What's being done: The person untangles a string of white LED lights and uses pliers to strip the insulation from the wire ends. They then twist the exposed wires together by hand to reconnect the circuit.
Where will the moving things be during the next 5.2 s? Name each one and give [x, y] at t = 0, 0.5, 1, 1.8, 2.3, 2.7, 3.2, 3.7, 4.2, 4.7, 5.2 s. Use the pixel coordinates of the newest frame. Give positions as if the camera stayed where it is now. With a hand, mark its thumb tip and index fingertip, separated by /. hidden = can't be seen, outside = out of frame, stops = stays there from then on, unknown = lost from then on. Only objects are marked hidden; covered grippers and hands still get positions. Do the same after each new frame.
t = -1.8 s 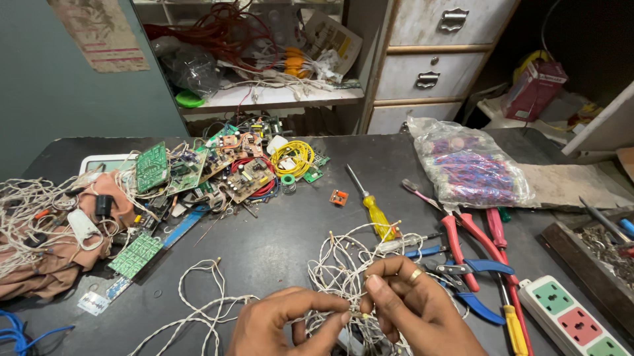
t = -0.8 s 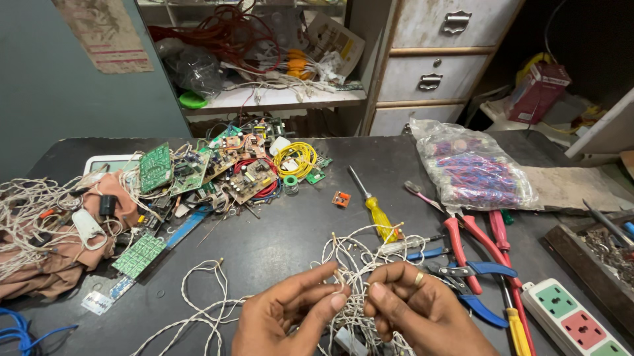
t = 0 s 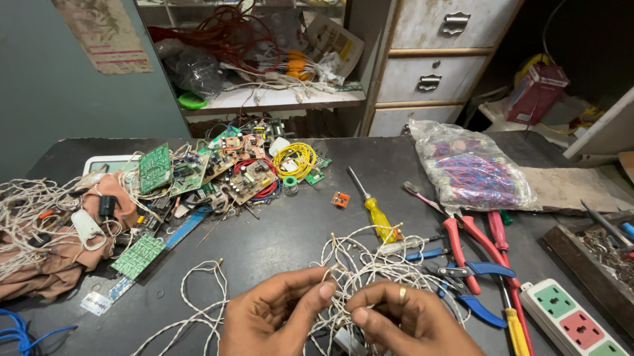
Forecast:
tangled white LED string lights: [349, 291] [352, 294] [355, 295] [357, 290] [364, 297] [357, 282] [363, 296] [357, 289] [359, 280] [358, 280] [358, 285]
left hand: [327, 286]/[324, 268] [333, 294]/[330, 276] [340, 312]/[344, 291] [351, 299]/[347, 295] [341, 298]/[342, 292] [347, 300]/[348, 293] [342, 297]/[342, 291] [347, 291]/[346, 295] [329, 280]/[332, 290] [319, 273]/[329, 281] [317, 275]/[325, 282]
right hand: [357, 320]/[350, 313] [374, 285]/[363, 287] [371, 294]/[362, 275] [376, 293]/[367, 287] [395, 276]/[382, 265] [363, 300]/[356, 284] [405, 271]/[389, 259] [372, 291]/[361, 291] [345, 338]/[343, 326] [348, 322]/[343, 309] [347, 355]/[348, 344]

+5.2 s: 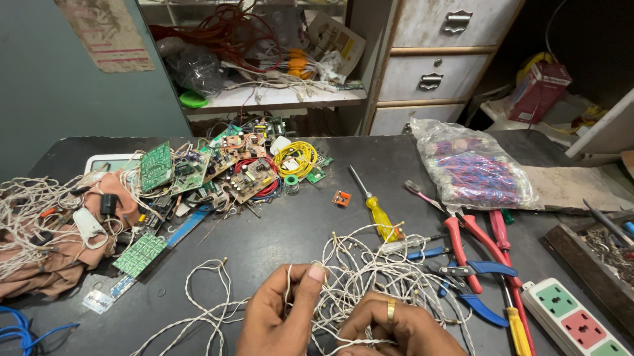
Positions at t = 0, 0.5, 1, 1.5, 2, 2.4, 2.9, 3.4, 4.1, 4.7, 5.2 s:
left hand: [318, 273]/[326, 281] [314, 272]/[322, 281] [318, 271]/[324, 286] [317, 266]/[330, 280] [316, 270]/[332, 278] [318, 270]/[333, 280] [321, 271]/[336, 283] [324, 273]/[336, 283] [335, 277]/[341, 276] [345, 282]/[346, 271] [343, 286]/[346, 274]
right hand: [348, 353]/[349, 342] [342, 337]/[341, 318] [349, 322]/[350, 326] [370, 290]/[366, 286] [356, 303]/[361, 294] [361, 307]/[359, 300] [361, 306]/[359, 297] [360, 310]/[363, 298] [357, 303]/[366, 294] [362, 300]/[364, 290] [360, 298]/[365, 274]

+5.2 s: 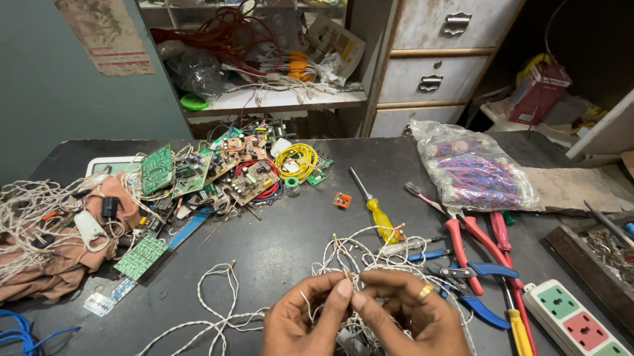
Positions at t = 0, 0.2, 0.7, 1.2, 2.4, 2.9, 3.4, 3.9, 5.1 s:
tangled white LED string lights: [357, 279] [356, 278] [354, 282] [355, 278] [372, 296] [363, 299] [360, 297] [359, 294] [360, 287]
blue-handled wire stripper pliers: [474, 284] [474, 284] [474, 284] [474, 284] [498, 277] [406, 299] [385, 310] [383, 315] [401, 331]
left hand: [343, 289]/[347, 277] [356, 298]/[357, 287] [368, 307]/[363, 301] [363, 302]/[362, 290] [349, 290]/[347, 288] [352, 286]/[350, 284] [350, 292]/[351, 283] [352, 291]/[349, 288] [356, 317]/[309, 251]
right hand: [360, 301]/[365, 276] [368, 298]/[362, 279] [377, 289]/[378, 280] [373, 293]/[367, 277] [477, 287]/[488, 277] [380, 292]/[376, 272] [376, 313]/[364, 261] [375, 315]/[370, 278] [353, 343]/[351, 320]

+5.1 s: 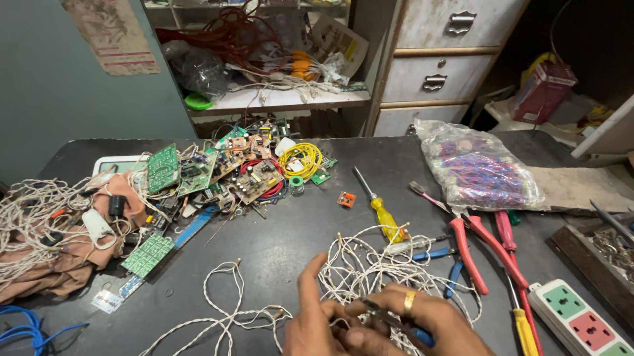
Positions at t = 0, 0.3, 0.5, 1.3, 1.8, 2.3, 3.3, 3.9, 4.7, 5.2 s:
tangled white LED string lights: [365, 285] [370, 286] [369, 284] [367, 283] [370, 297] [368, 317] [362, 343] [364, 339] stops
blue-handled wire stripper pliers: [406, 328] [392, 333] [388, 323] [424, 288] [416, 296] [403, 325] outside outside outside [385, 355]
left hand: [360, 315]/[314, 250] [350, 317]/[310, 251] [354, 317]/[320, 249] [369, 302]/[366, 304] [360, 290]/[355, 278] [351, 298]/[352, 281] [353, 302]/[351, 291] [350, 298]/[350, 287] [356, 307]/[356, 295] [358, 309]/[355, 299]
right hand: [358, 341]/[355, 317] [350, 343]/[343, 324] [353, 338]/[344, 330] [384, 291]/[386, 285] [397, 297]/[396, 268] [394, 321]/[381, 282] [392, 333]/[378, 286] [387, 336]/[374, 284] [386, 336]/[375, 285] [387, 336]/[387, 293]

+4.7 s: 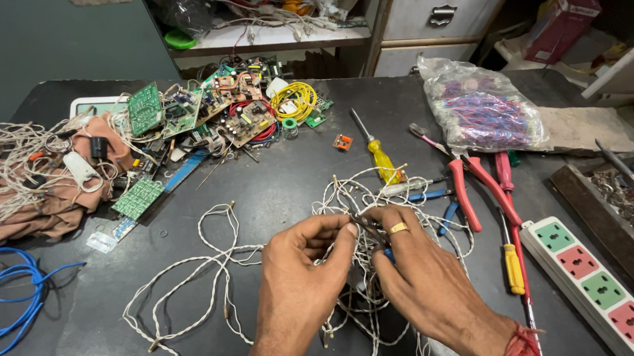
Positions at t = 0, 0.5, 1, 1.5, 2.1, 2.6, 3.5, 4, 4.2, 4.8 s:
tangled white LED string lights: [360, 259] [360, 258] [370, 252] [371, 250] [358, 252] [360, 253] [367, 253] [370, 248] [371, 249] [371, 254]
blue-handled wire stripper pliers: [383, 247] [387, 246] [453, 203] [485, 226] stops
left hand: [352, 230]/[352, 220] [353, 232]/[351, 224] [341, 229]/[343, 225] [334, 222]/[335, 216] [341, 226]/[345, 212] [351, 228]/[354, 219] [359, 224]/[351, 221] [347, 220]/[339, 219] [351, 221]/[344, 220] [362, 236]/[353, 234]
right hand: [381, 256]/[372, 210] [382, 257]/[383, 219] [441, 207]/[438, 199] [420, 218]/[425, 226] [368, 239]/[359, 229] [368, 240]/[358, 234] [373, 238]/[366, 222] [396, 212]/[393, 213] [390, 225]/[377, 193] [378, 245]/[372, 228]

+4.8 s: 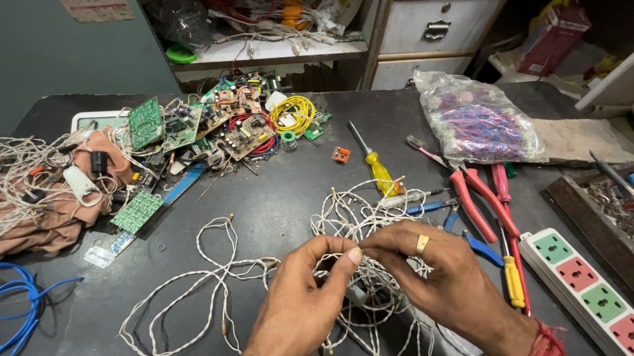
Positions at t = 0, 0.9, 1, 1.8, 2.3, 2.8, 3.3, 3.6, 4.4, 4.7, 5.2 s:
left hand: [359, 251]/[351, 249] [366, 259]/[362, 248] [366, 257]/[361, 246] [361, 252]/[356, 242] [364, 258]/[361, 246] [336, 230]/[332, 219] [338, 225]/[337, 216] [343, 231]/[341, 222] [354, 235]/[358, 228] [346, 235]/[348, 224] [354, 240]/[357, 220]
right hand: [375, 260]/[369, 243] [379, 248]/[385, 257] [381, 236]/[379, 256] [376, 252]/[379, 245] [381, 250]/[390, 253] [383, 251]/[369, 250] [376, 251]/[372, 237] [390, 243]/[379, 245] [378, 251]/[367, 238] [379, 254]/[370, 240] [380, 248]/[367, 236]

